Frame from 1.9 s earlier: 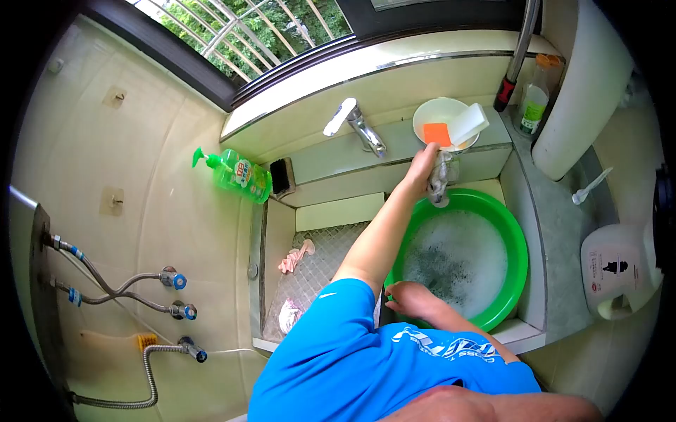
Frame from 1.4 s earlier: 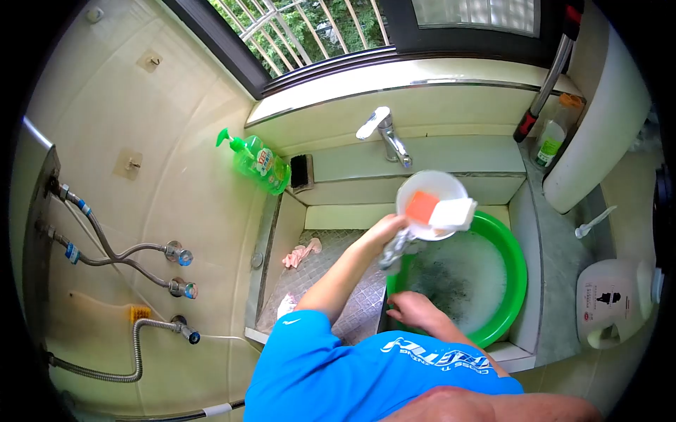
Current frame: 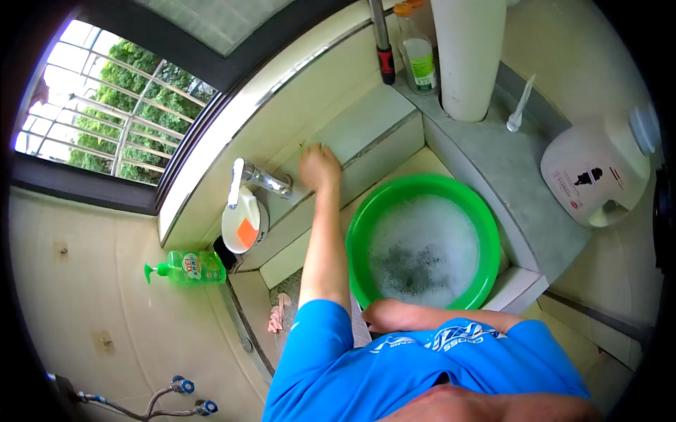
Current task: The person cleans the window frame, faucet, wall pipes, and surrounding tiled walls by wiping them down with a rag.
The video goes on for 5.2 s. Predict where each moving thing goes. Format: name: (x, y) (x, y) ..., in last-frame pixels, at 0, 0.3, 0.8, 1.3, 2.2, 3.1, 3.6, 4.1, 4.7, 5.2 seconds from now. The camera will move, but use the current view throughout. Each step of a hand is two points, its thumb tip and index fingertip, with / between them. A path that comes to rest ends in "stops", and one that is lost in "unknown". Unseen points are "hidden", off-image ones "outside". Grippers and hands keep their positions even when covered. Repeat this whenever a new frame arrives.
gray rag with green trim: (311, 154) (418, 159) (360, 288) (565, 284) (454, 164) (612, 244) (567, 254) (528, 252) (580, 198) (602, 234)
large white detergent jug: (595, 171) (595, 171) (595, 171) (595, 171) (595, 171) (595, 171) (589, 170) (536, 149) stops
left hand: (325, 147)/(315, 145) (417, 140)/(418, 132) (350, 286)/(351, 270) (385, 346)/(377, 328) (375, 355)/(374, 355) (533, 298)/(537, 295) (447, 331)/(449, 327) (431, 339)/(433, 335) (417, 336)/(415, 333) (418, 337)/(416, 333)
right hand: (371, 330)/(371, 321) (373, 325)/(372, 316) (361, 301)/(348, 293) (538, 293)/(549, 263) (463, 168)/(457, 137) (611, 247)/(629, 215) (574, 244)/(595, 212) (535, 242)/(560, 202) (582, 212)/(588, 192) (599, 242)/(607, 229)

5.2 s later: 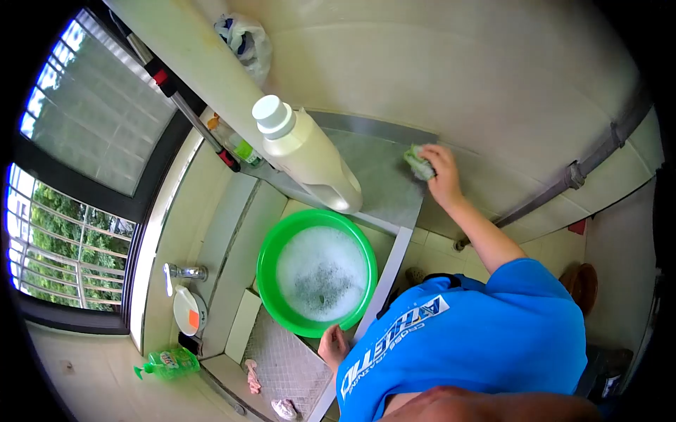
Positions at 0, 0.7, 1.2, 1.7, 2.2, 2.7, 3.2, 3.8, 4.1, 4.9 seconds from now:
gray rag with green trim: (419, 162) (350, 132) (449, 161) (504, 113) hidden (579, 30) (507, 61) (451, 93) outside (592, 85)
left hand: (338, 328)/(335, 327) (331, 330)/(330, 329) (332, 327)/(332, 328) (386, 277)/(387, 273) (395, 278)/(394, 275) (390, 274)/(389, 272) (388, 273)/(386, 272) (420, 219)/(419, 195) stops
right hand: (425, 169)/(419, 155) (352, 132)/(348, 127) (455, 162)/(450, 152) (517, 131)/(511, 115) unknown

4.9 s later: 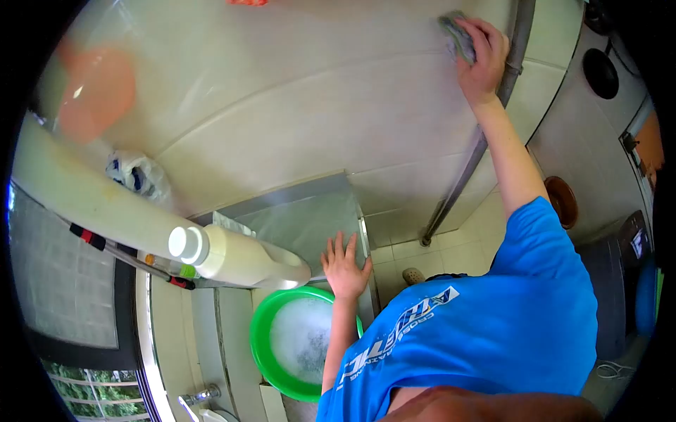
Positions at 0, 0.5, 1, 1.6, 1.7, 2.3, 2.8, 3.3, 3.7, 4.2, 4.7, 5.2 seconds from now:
gray rag with green trim: (458, 37) (470, 107) (452, 136) (427, 167) (434, 136) (381, 184) (449, 170) (513, 160) (540, 53) (543, 53) (504, 76) (261, 120)
right hand: (457, 54)/(451, 28) (472, 114)/(477, 99) (453, 143)/(465, 120) (429, 166)/(431, 149) (435, 143)/(439, 126) (387, 184)/(375, 174) (453, 174)/(456, 157) (509, 161)/(521, 146) (538, 55)/(549, 41) (543, 58)/(548, 41) (498, 72)/(508, 54) (275, 106)/(254, 108)

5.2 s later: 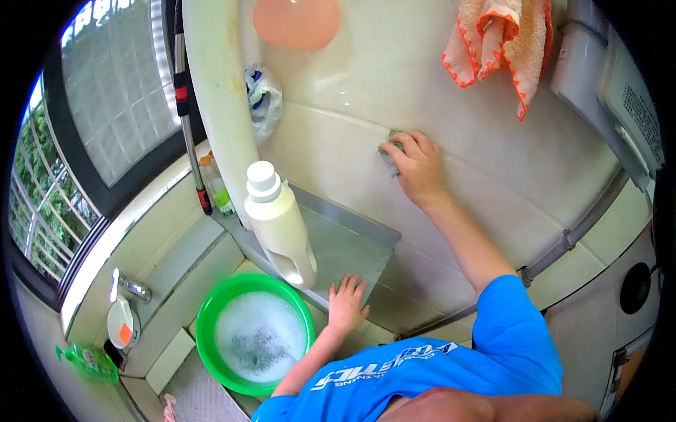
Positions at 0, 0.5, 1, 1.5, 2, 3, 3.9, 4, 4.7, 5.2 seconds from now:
gray rag with green trim: (391, 153) outside outside outside outside (357, 48) (301, 166) (270, 148) (334, 57) outside
right hand: (406, 153)/(394, 142) outside outside outside outside (366, 50)/(356, 30) (366, 88)/(364, 62) (349, 52)/(358, 24) (321, 19)/(338, 6) (452, 63)/(455, 57)

